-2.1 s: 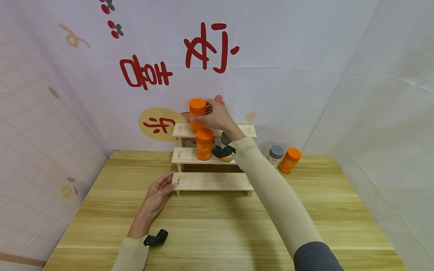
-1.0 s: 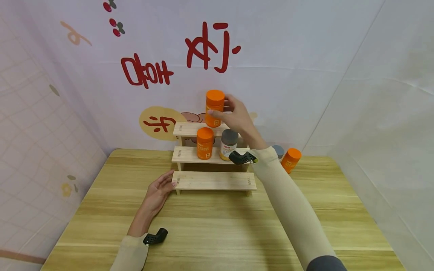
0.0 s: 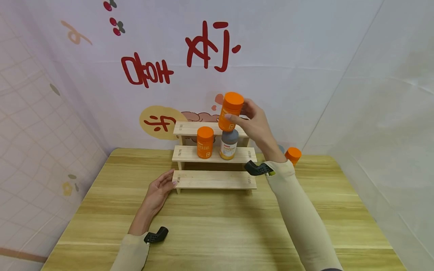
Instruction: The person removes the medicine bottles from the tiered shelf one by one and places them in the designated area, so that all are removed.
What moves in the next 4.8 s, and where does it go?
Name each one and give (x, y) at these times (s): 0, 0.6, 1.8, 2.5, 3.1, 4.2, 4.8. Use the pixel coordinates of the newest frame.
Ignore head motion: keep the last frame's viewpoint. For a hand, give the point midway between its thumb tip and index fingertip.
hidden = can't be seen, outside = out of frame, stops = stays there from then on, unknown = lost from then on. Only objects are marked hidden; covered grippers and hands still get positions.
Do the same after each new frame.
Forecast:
orange medicine bottle: (231, 111) (244, 117) (263, 133) (270, 143) (275, 154) (279, 169) (280, 171)
right hand: (229, 107) (244, 112) (264, 129) (270, 140) (276, 153) (281, 166) (280, 169)

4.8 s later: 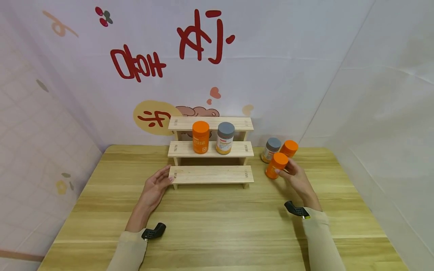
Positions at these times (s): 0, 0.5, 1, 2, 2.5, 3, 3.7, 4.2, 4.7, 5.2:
right hand: (278, 163) (280, 162) (285, 155) (275, 153) (263, 150) (249, 146) (233, 138) (224, 136) stops

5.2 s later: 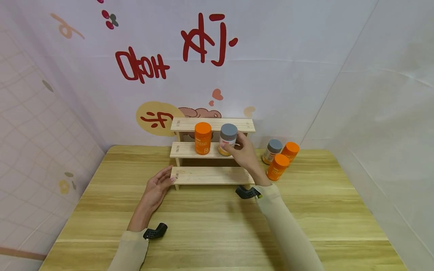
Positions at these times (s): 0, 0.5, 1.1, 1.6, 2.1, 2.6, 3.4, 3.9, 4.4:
white medicine bottle with gray lid: (228, 140) (233, 141) (242, 145) (251, 146) (261, 146) (271, 145) (291, 144) (300, 148) (305, 152)
right hand: (224, 138) (229, 139) (239, 144) (248, 145) (258, 146) (268, 144) (288, 143) (298, 145) (304, 150)

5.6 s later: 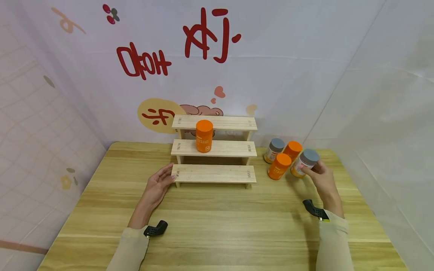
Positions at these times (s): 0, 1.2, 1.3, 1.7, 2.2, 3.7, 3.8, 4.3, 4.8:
white medicine bottle with gray lid: (304, 163) (297, 169) stops
right hand: (304, 162) (297, 168) (297, 168) (299, 167) (309, 157) (292, 149) (290, 149) (273, 153) (261, 155)

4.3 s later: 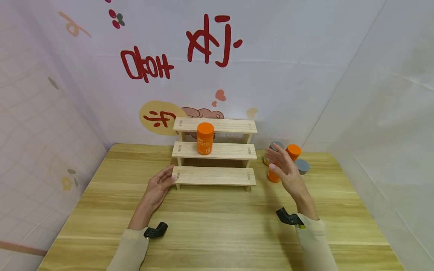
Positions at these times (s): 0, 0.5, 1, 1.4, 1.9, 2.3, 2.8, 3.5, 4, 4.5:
right hand: (273, 155) (261, 157) (250, 156) (238, 152) (225, 150) (217, 146) (211, 138) (202, 136) stops

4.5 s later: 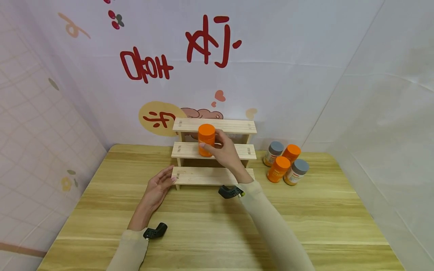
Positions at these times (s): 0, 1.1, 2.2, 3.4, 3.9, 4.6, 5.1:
orange medicine bottle: (206, 141) (222, 149) (246, 152) (266, 158) (271, 163) (277, 172) (280, 179)
right hand: (203, 137) (220, 146) (245, 150) (265, 156) (272, 161) (278, 169) (281, 176)

